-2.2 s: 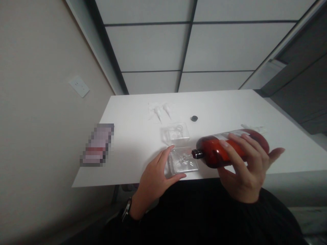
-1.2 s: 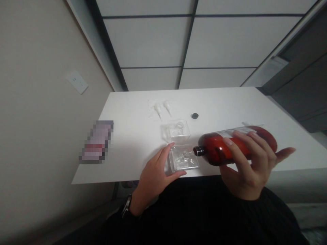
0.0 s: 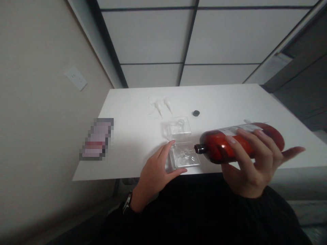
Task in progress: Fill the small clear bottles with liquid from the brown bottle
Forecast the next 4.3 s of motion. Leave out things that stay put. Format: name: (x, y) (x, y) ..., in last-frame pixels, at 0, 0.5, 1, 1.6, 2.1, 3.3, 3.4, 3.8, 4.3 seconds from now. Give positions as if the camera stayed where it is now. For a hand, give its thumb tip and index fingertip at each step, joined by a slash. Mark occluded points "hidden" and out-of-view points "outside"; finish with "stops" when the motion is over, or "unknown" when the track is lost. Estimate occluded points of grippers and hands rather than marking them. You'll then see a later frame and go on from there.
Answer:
large brown bottle: (240, 143) (239, 143) (224, 147) (237, 144) (242, 139) (234, 138) (235, 138) (238, 138) (238, 138)
small clear square bottle: (185, 155) (185, 155) (185, 156) (151, 139) (164, 127) (173, 148) stops
small clear square bottle: (177, 128) (177, 128) (177, 128) (177, 128) (177, 128) (191, 145) stops
left hand: (185, 170)/(176, 141) (186, 170)/(176, 141) (184, 170)/(175, 142) (153, 147)/(145, 128) (171, 139)/(168, 105) (186, 160)/(182, 124) stops
right hand: (228, 151)/(226, 138) (226, 151)/(226, 139) (215, 148)/(225, 133) (225, 146)/(253, 129) (230, 143)/(256, 125) (225, 143)/(226, 128) (225, 143)/(227, 127) (228, 144)/(233, 126) (226, 142)/(230, 127)

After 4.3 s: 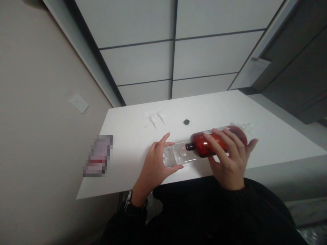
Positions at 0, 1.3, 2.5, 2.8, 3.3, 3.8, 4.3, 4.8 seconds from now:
left hand: (180, 167)/(170, 133) (180, 166)/(170, 133) (179, 166)/(169, 139) (179, 166)/(168, 148) (179, 166)/(167, 147) (179, 165)/(174, 149) (181, 165)/(177, 152) (181, 165)/(180, 151)

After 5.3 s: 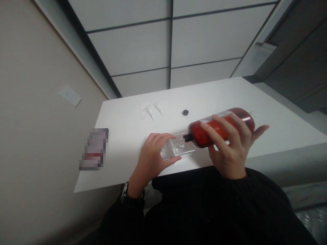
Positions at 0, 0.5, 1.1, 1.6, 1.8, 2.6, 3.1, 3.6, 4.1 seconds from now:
left hand: (178, 156)/(176, 140) (178, 157)/(170, 131) (178, 157)/(170, 131) (178, 158)/(170, 131) (178, 158)/(170, 131) (178, 158)/(171, 131) (178, 157)/(173, 134) (179, 157)/(173, 134) (160, 163)/(148, 131)
right hand: (213, 135)/(202, 123) (211, 135)/(201, 124) (210, 133)/(199, 124) (211, 133)/(198, 123) (210, 133)/(198, 124) (210, 132)/(195, 124) (211, 132)/(194, 124) (210, 132)/(193, 127) (208, 132)/(192, 126)

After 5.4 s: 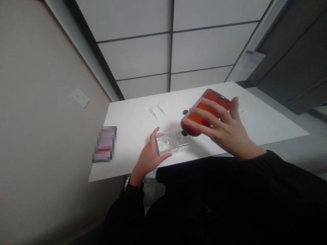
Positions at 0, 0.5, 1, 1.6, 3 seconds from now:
large brown bottle: (205, 114) (197, 114) (203, 116) (209, 121) (194, 120)
small clear square bottle: (166, 143) (165, 143) (164, 143) (167, 143) (166, 132)
left hand: (170, 154)/(159, 128) (171, 154)/(160, 128) (170, 153)/(159, 128) (175, 150)/(163, 121) (172, 138)/(170, 114)
right hand: (204, 123)/(183, 121) (200, 124)/(174, 130) (208, 123)/(185, 120) (200, 123)/(211, 112) (201, 127)/(211, 112)

